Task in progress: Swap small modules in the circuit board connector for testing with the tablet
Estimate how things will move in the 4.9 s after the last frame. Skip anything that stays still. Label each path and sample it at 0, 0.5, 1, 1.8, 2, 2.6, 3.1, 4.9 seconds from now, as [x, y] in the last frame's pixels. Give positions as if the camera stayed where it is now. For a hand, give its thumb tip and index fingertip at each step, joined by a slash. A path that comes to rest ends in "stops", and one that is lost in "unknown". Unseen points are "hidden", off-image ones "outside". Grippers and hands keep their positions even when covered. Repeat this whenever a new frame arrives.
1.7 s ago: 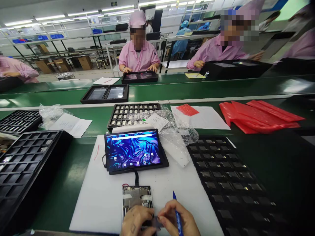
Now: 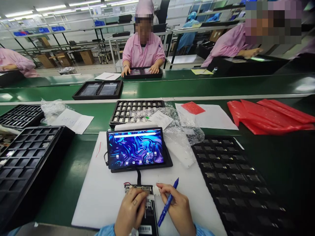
blue pen: [168, 202] [168, 201] [167, 202] [169, 196] [168, 200] [167, 197] [167, 196] [168, 192]
left hand: [143, 198]/[149, 194] [148, 202]/[152, 192] [147, 201]/[153, 193] [143, 200]/[151, 194] stops
right hand: [161, 190]/[160, 194] [160, 189]/[160, 195] [162, 191]/[159, 195] [163, 188]/[162, 180] [161, 187]/[159, 184] [160, 187]/[158, 182] [159, 188]/[157, 185] [161, 189]/[156, 184]

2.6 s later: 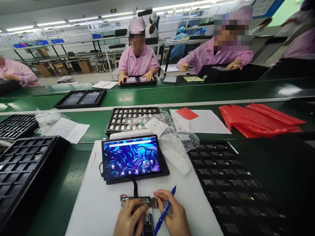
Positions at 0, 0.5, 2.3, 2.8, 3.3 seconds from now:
blue pen: [165, 210] [165, 209] [166, 203] stops
right hand: [157, 198]/[156, 193] [157, 200]/[154, 196] [158, 200]/[154, 196] [155, 200]/[153, 196] [159, 206]/[153, 199]

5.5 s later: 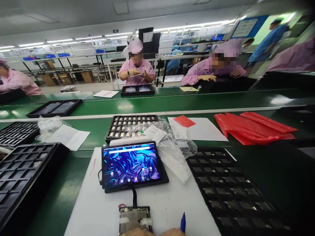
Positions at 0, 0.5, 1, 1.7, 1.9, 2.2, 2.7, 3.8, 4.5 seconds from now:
blue pen: hidden hidden [190, 226] outside outside outside outside outside outside

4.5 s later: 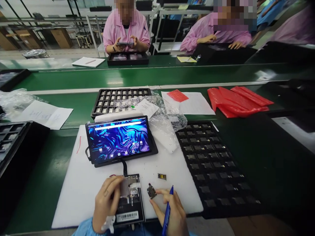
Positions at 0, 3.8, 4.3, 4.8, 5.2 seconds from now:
blue pen: [168, 211] [172, 191] [176, 193] [163, 201] [165, 204]
small black and gold test card: [162, 176] [162, 176] [157, 189] [142, 207] [144, 205]
right hand: [155, 198]/[162, 206] [165, 179]/[165, 170] [159, 191]/[164, 192] [146, 203]/[156, 201] [149, 201]/[157, 203]

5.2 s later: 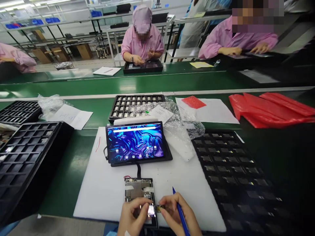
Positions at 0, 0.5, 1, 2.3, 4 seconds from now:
blue pen: [181, 212] [182, 214] [182, 215] [185, 217] [188, 211]
small circuit module with metal shield: [151, 210] [153, 209] [157, 213] [156, 208] [163, 210]
left hand: [148, 203]/[151, 205] [151, 205]/[153, 205] [157, 205]/[160, 208] [154, 205]/[156, 203] [158, 221]/[156, 208]
right hand: [164, 207]/[171, 211] [161, 211]/[173, 213] [160, 212]/[171, 209] [163, 205]/[166, 206] [167, 202]/[178, 211]

